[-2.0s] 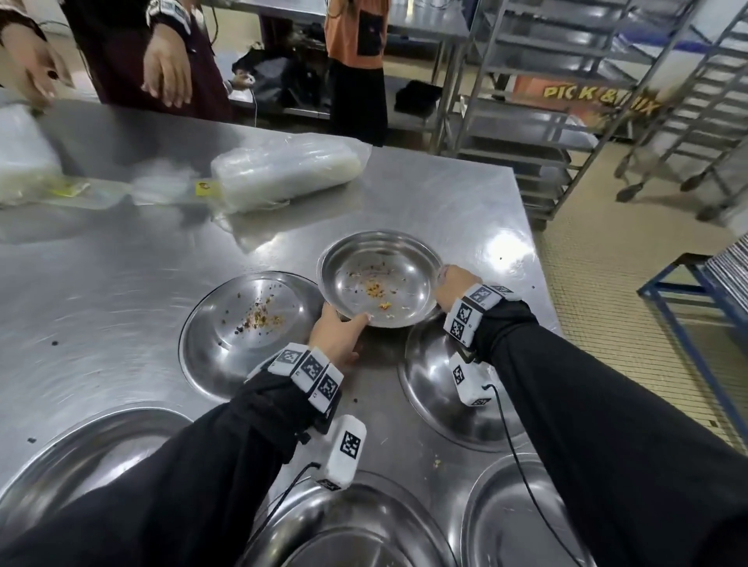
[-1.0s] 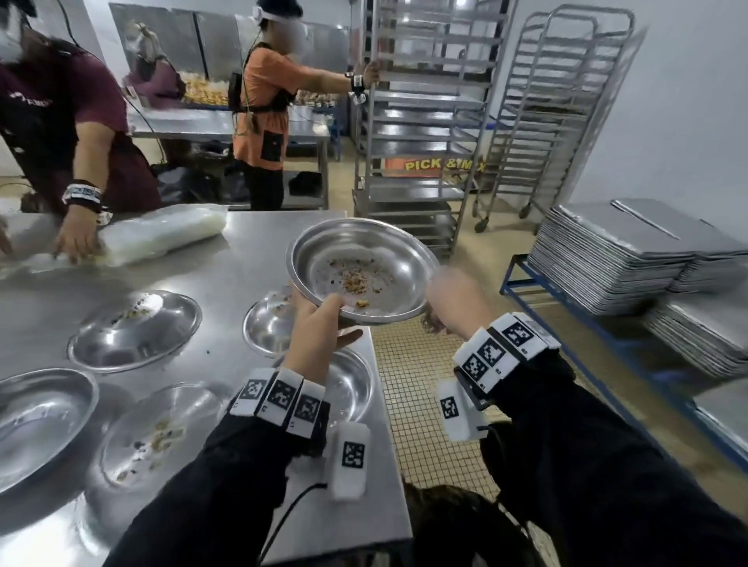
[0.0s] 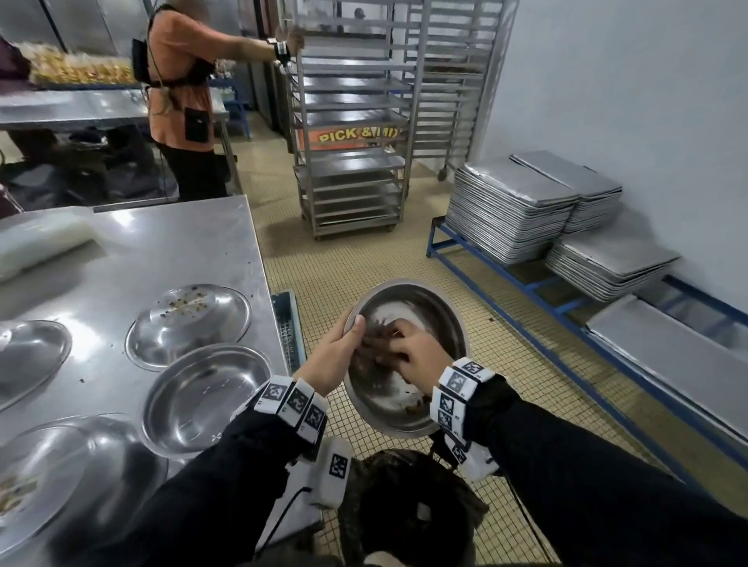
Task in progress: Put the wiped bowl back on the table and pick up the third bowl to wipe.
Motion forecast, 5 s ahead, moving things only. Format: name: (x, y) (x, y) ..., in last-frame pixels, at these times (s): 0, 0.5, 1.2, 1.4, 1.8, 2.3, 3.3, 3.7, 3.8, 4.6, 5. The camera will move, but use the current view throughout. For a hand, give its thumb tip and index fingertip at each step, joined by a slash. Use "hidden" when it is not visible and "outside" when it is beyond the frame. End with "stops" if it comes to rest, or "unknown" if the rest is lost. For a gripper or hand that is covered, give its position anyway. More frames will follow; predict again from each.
small stainless steel bowl: (406, 358) (398, 348) (385, 320) (376, 315) (390, 322) (382, 310) (382, 295) (381, 335) (379, 341) (344, 306) (364, 302)
small grey-brown wiping cloth: (376, 343) (395, 304) (389, 362) (415, 347) (362, 314) (403, 357) (371, 330) (421, 288) (426, 296) (404, 306) (361, 339)
left hand: (365, 315)/(371, 306) (356, 308)/(367, 301) (356, 300)/(360, 275) (351, 293)/(351, 270) (356, 287)/(362, 281) (353, 287)/(354, 270) (342, 290)/(331, 272) (335, 309)/(351, 327) (333, 311)/(348, 324) (314, 311)/(295, 301) (325, 288)/(309, 281)
right hand: (387, 358)/(378, 350) (412, 320)/(402, 312) (401, 374)/(393, 369) (419, 339)/(410, 334) (370, 325)/(353, 316) (418, 351)/(405, 347) (382, 356)/(368, 332) (416, 306)/(422, 286) (420, 305)/(420, 296) (413, 313)/(406, 297) (369, 361)/(358, 344)

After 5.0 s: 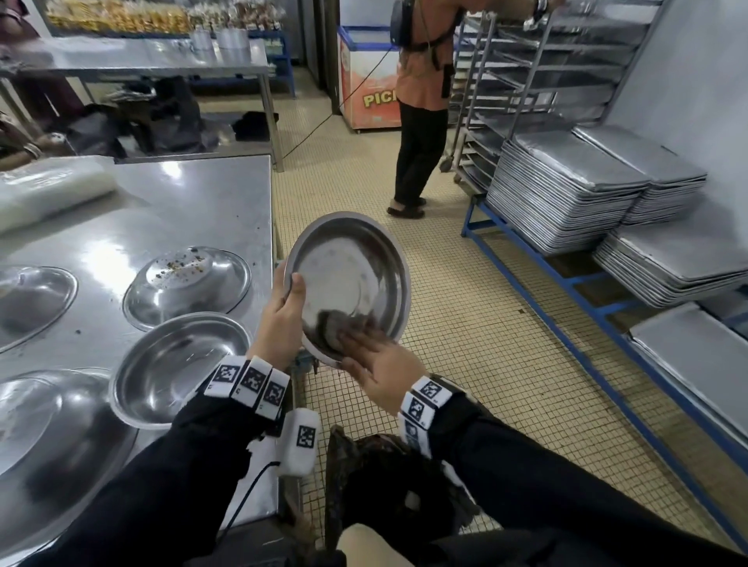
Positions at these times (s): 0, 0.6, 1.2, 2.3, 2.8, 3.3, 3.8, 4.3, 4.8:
small stainless steel bowl: (347, 289) (353, 299) (349, 288) (334, 327) (339, 332) (335, 324) (310, 276) (293, 294) (310, 329)
small grey-brown wiping cloth: (341, 329) (396, 296) (429, 289) (359, 347) (399, 291) (411, 316) (391, 313) (324, 334) (336, 350)
left hand: (298, 269)/(289, 258) (301, 274)/(314, 267) (310, 305)/(282, 268) (278, 292)/(294, 300) (281, 299)/(311, 322) (290, 311)/(292, 303) (273, 313)/(271, 290) (230, 286)/(245, 283) (248, 301)/(265, 297)
right hand: (343, 356)/(340, 332) (388, 322)/(392, 289) (417, 294)/(419, 285) (338, 371)/(337, 353) (385, 329)/(397, 292) (400, 320)/(397, 310) (396, 296)/(385, 294) (326, 348)/(313, 327) (325, 369)/(323, 350)

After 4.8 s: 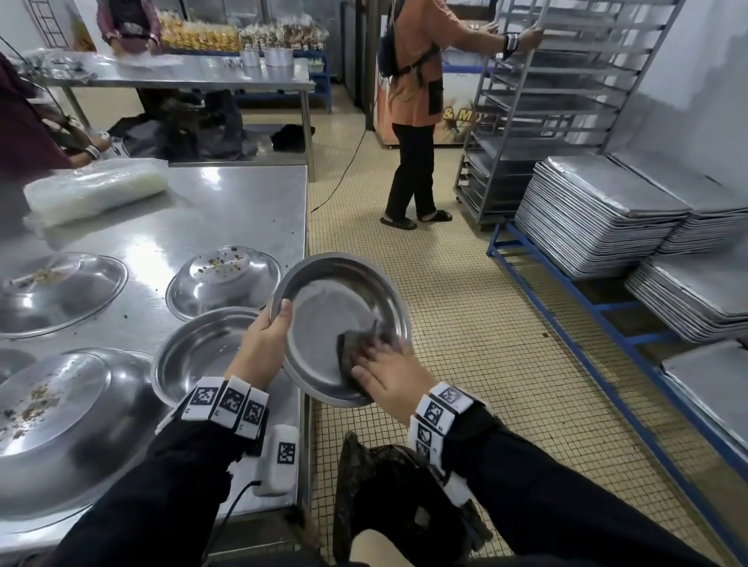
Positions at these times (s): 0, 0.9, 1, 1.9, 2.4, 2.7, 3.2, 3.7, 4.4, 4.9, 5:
small stainless steel bowl: (341, 329) (366, 315) (361, 291) (347, 323) (353, 327) (357, 307) (362, 314) (374, 329) (368, 329) (379, 310) (375, 331)
small grey-brown wiping cloth: (363, 351) (440, 314) (435, 310) (373, 351) (417, 291) (432, 308) (441, 304) (442, 287) (447, 295) (456, 322) (459, 316)
left hand: (287, 297)/(302, 295) (328, 321)/(307, 289) (334, 324)/(297, 279) (296, 300)/(311, 289) (295, 304)/(316, 303) (317, 299)/(326, 305) (311, 305)/(334, 316) (310, 301)/(338, 302) (305, 300)/(335, 303) (323, 306)/(341, 318) (304, 298)/(329, 306)
right hand: (353, 368)/(351, 351) (428, 316)/(424, 316) (424, 312)/(420, 311) (369, 361)/(365, 333) (410, 293)/(410, 296) (426, 306)/(426, 305) (431, 300)/(428, 304) (436, 284)/(432, 292) (439, 294)/(434, 299) (447, 320)/(446, 323) (445, 314)/(444, 320)

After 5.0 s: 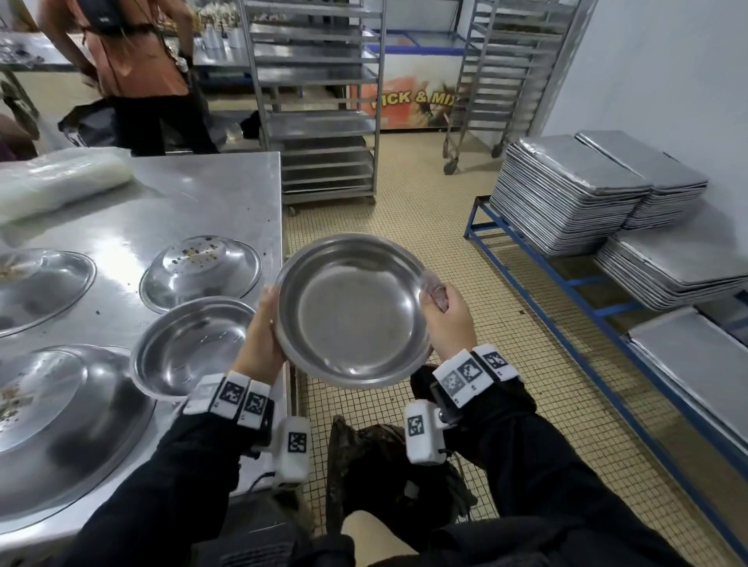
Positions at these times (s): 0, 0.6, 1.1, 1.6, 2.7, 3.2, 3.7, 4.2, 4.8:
small stainless steel bowl: (355, 310) (364, 273) (362, 304) (350, 280) (391, 330) (374, 306) (367, 287) (373, 281) (368, 320)
small grey-brown wiping cloth: (436, 291) (445, 276) (435, 270) (421, 298) (438, 301) (392, 298) (405, 291) (429, 258) (385, 253)
left hand: (282, 280)/(309, 288) (309, 277)/(315, 281) (299, 271)/(320, 283) (304, 268)/(305, 252) (359, 301)/(361, 315) (333, 266)/(350, 280) (315, 247)/(333, 255) (316, 245)/(336, 252) (337, 266)/(355, 281)
right hand: (423, 290)/(422, 296) (432, 277)/(434, 272) (426, 280)/(423, 272) (415, 309)/(421, 281) (432, 304)/(422, 298) (384, 327)/(386, 290) (409, 316)/(408, 278) (428, 279)/(440, 241) (393, 270)/(389, 250)

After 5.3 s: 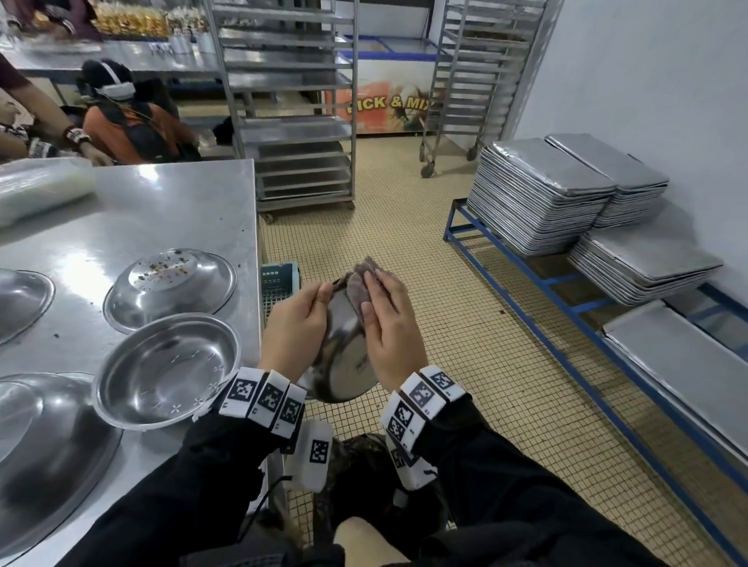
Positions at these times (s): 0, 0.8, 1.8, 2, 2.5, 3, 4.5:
small stainless steel bowl: (344, 339) (370, 363) (364, 345) (363, 348) (372, 353) (374, 373) (394, 343)
small grey-brown wiping cloth: (362, 284) (426, 312) (405, 314) (384, 298) (439, 339) (399, 306) (470, 325)
left hand: (326, 284)/(332, 311) (336, 314)/(343, 311) (334, 291)/(337, 321) (348, 291)/(350, 321) (318, 302)/(334, 315) (356, 317)/(357, 331) (331, 295)/(347, 306)
right hand: (369, 298)/(372, 271) (427, 309)/(415, 311) (408, 315)/(409, 290) (385, 319)/(385, 292) (445, 324)/(427, 328) (401, 306)/(393, 309) (473, 315)/(461, 310)

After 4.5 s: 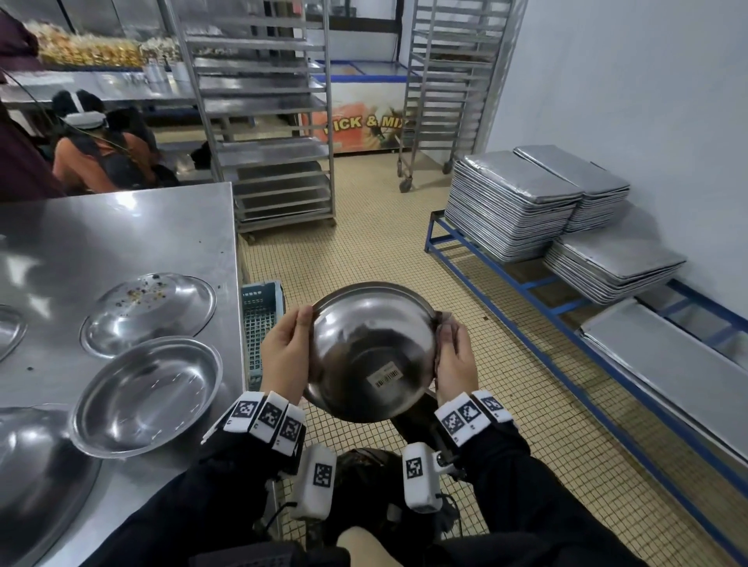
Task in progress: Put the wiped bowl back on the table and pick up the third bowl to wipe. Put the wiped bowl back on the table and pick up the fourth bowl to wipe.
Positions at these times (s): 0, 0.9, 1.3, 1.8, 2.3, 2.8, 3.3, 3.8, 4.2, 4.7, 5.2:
small stainless steel bowl: (370, 352) (354, 363) (355, 352) (364, 357) (370, 371) (361, 360) (359, 348) (354, 357) (232, 370) outside outside
small grey-brown wiping cloth: (443, 330) (370, 304) (388, 314) (431, 346) (402, 309) (403, 316) (398, 315) (411, 386) (319, 403) hidden hidden
left hand: (307, 309)/(323, 319) (333, 307)/(337, 335) (328, 303)/(334, 333) (305, 310)/(320, 326) (338, 324)/(344, 338) (331, 310)/(340, 332) (337, 313)/(342, 334) (319, 353)/(316, 363) (168, 411)/(165, 384) outside outside
right hand: (445, 320)/(433, 316) (371, 324)/(372, 301) (382, 334)/(388, 299) (435, 329)/(421, 328) (401, 308)/(392, 301) (407, 321)/(408, 302) (407, 315)/(407, 299) (402, 360)/(393, 348) (300, 377)/(296, 362) (58, 387)/(81, 364) (55, 325)/(62, 313)

